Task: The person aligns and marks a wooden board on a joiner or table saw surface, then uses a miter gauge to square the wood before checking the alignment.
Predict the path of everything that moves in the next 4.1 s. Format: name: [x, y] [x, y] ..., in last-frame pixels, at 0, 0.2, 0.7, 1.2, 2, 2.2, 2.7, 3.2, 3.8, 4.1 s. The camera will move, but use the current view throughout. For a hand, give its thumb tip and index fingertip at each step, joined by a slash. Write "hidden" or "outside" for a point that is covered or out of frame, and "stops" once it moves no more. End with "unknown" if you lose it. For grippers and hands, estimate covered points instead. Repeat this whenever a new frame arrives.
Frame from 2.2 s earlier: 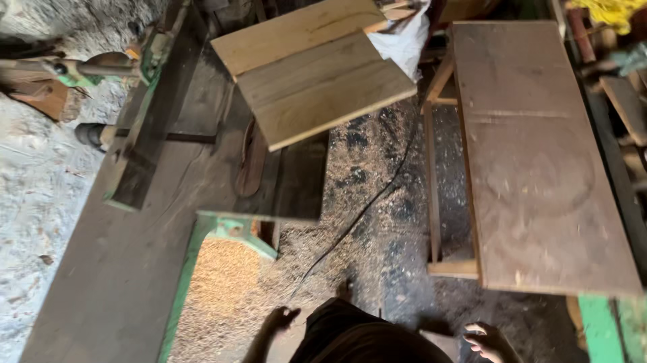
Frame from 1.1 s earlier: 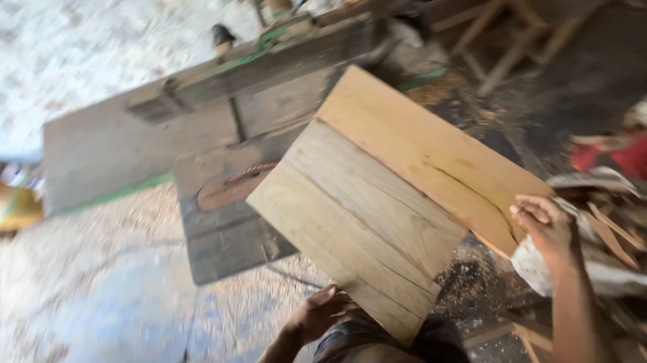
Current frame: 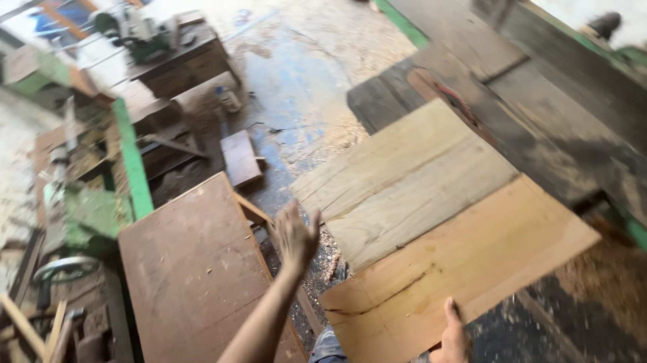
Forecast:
glued three-plank wooden panel: [435, 230] [426, 215] [429, 232] [421, 232] [444, 242] [459, 248] [490, 238] [514, 246] [467, 239] [445, 237]
black miter gauge: hidden hidden hidden outside outside outside outside outside [593, 299] [582, 301]
left hand: [317, 214]/[294, 202] [334, 284]/[317, 275] [342, 317]/[337, 319] [329, 338]/[337, 334] [422, 350]/[416, 331] [426, 355]/[417, 336] [426, 343]/[417, 330] [439, 349]/[421, 332] [424, 351]/[420, 342] [425, 348]/[420, 333]
right hand: [451, 299]/[444, 297] [438, 291]/[432, 289] [488, 272]/[471, 263] [542, 255]/[516, 257] outside outside outside outside [598, 316]/[596, 304] [585, 318]/[591, 308]

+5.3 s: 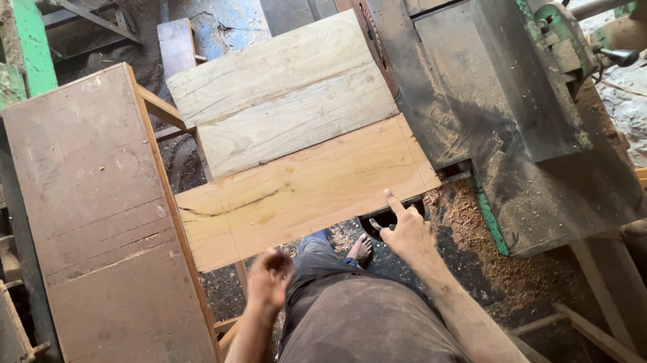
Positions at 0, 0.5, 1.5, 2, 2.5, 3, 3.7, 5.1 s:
glued three-plank wooden panel: [295, 141] [296, 135] [299, 122] [306, 123] [299, 134] [297, 149] [303, 151] [312, 158]
black miter gauge: [389, 217] [393, 206] [408, 210] [408, 210] [408, 210] [407, 216] [399, 218] [403, 232]
left hand: [273, 251]/[279, 253] [375, 224]/[367, 156] [378, 223]/[372, 155] [373, 226]/[369, 157] [381, 223]/[375, 156] [387, 223]/[377, 156] [226, 144]/[216, 167] [245, 154]/[227, 170]
right hand: [384, 232]/[390, 190] [384, 227]/[387, 186] [617, 129]/[623, 132] [597, 121]/[603, 137] [498, 198]/[507, 197] [394, 234]/[397, 198] [408, 230]/[393, 197] [407, 249]/[394, 214]

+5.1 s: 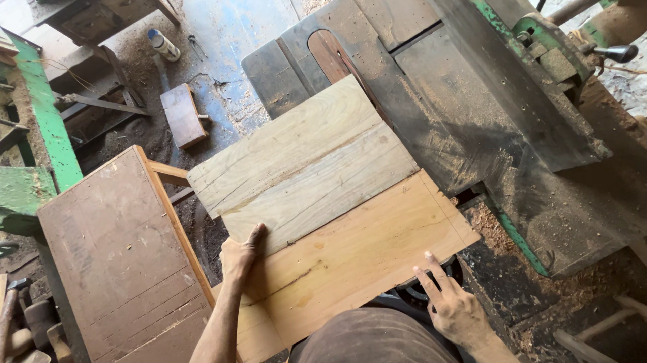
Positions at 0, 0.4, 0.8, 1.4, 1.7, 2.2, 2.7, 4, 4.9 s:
glued three-plank wooden panel: [326, 217] [325, 214] [324, 210] [323, 204] [321, 199] [311, 189] [307, 186] [296, 183] [288, 169]
black miter gauge: [430, 282] [428, 283] [428, 279] [422, 275] [421, 272] [416, 263] [412, 260] [395, 258] [384, 236]
left hand: [262, 225]/[248, 238] [264, 224]/[250, 235] [264, 222]/[250, 240] [263, 216]/[247, 239] [261, 213]/[248, 228] [257, 205]/[242, 223] [255, 201]/[237, 219] [250, 196]/[230, 218] [245, 181]/[228, 200]
right hand: [437, 297]/[417, 265] [437, 297]/[419, 267] [438, 294]/[417, 263] [434, 288]/[415, 259] [432, 287]/[414, 257] [424, 276]/[407, 246] [422, 270]/[405, 242] [406, 262]/[396, 229] [396, 241]/[385, 209]

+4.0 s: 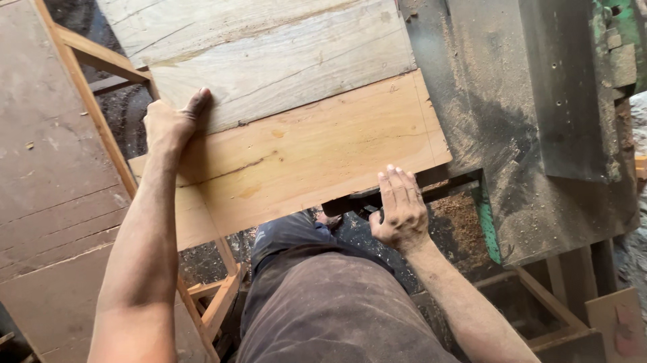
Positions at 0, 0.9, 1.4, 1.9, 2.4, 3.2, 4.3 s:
glued three-plank wooden panel: [278, 91] [270, 67] [258, 30] [267, 13] outside outside [205, 63]
black miter gauge: [379, 204] [374, 181] [367, 150] [370, 136] [368, 114] [362, 68] [383, 158]
left hand: [210, 93]/[179, 116] [204, 69]/[175, 90] [194, 28]/[167, 58] [195, 18]/[166, 43] outside/[160, 26] outside [136, 81]/[122, 120]
right hand: [388, 208]/[387, 174] [384, 185]/[383, 149] [376, 150]/[375, 111] [377, 139]/[378, 97] [376, 118]/[375, 75] [368, 68]/[367, 22] [375, 173]/[374, 164]

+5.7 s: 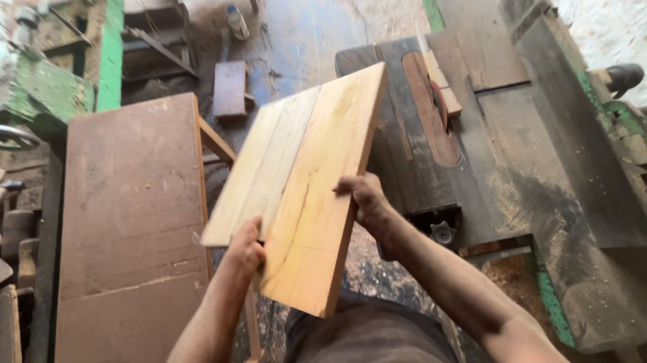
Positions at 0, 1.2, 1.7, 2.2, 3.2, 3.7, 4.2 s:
glued three-plank wooden panel: [298, 182] [243, 144] [257, 82] [281, 129] [276, 159] [304, 171] [314, 172]
black miter gauge: [435, 225] [435, 225] [435, 225] [431, 215] [423, 197] [448, 239] [455, 239]
left hand: [259, 215]/[272, 220] [138, 232]/[157, 239] [153, 137]/[181, 154] [189, 130]/[203, 159] [188, 150]/[189, 181] [218, 168]/[211, 198] [232, 173]/[223, 203]
right hand: [337, 185]/[335, 183] [242, 31]/[209, 31] outside [286, 41]/[269, 12] [416, 228]/[422, 223] [435, 259]/[436, 255] [436, 270]/[441, 261]

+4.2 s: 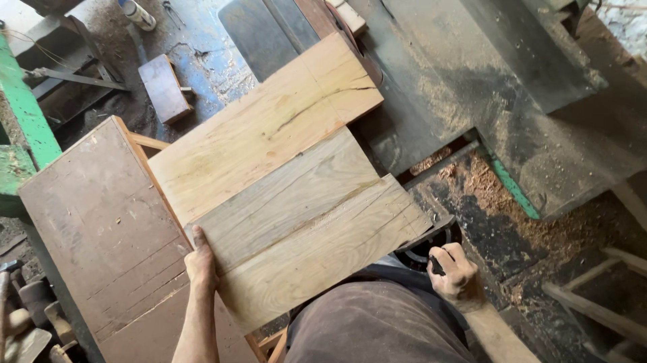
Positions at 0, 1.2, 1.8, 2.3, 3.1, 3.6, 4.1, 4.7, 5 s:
glued three-plank wooden panel: [285, 184] [258, 171] [263, 184] [269, 191] [272, 191] [267, 189] stops
black miter gauge: [428, 245] [423, 244] [410, 241] [406, 242] [401, 237] [399, 224] [399, 223] [398, 221] [405, 233]
left hand: [198, 228]/[209, 252] [167, 224]/[179, 243] [169, 226]/[179, 244] [170, 229]/[185, 249] [176, 229]/[192, 247] [170, 235]/[192, 252] stops
right hand: [432, 259]/[433, 251] [415, 259]/[412, 248] [404, 259]/[403, 253] [398, 248]/[399, 244] [403, 245]/[397, 242] [402, 237]/[392, 222] [398, 238]/[397, 233] [402, 237]/[398, 233] [411, 250]/[411, 245]

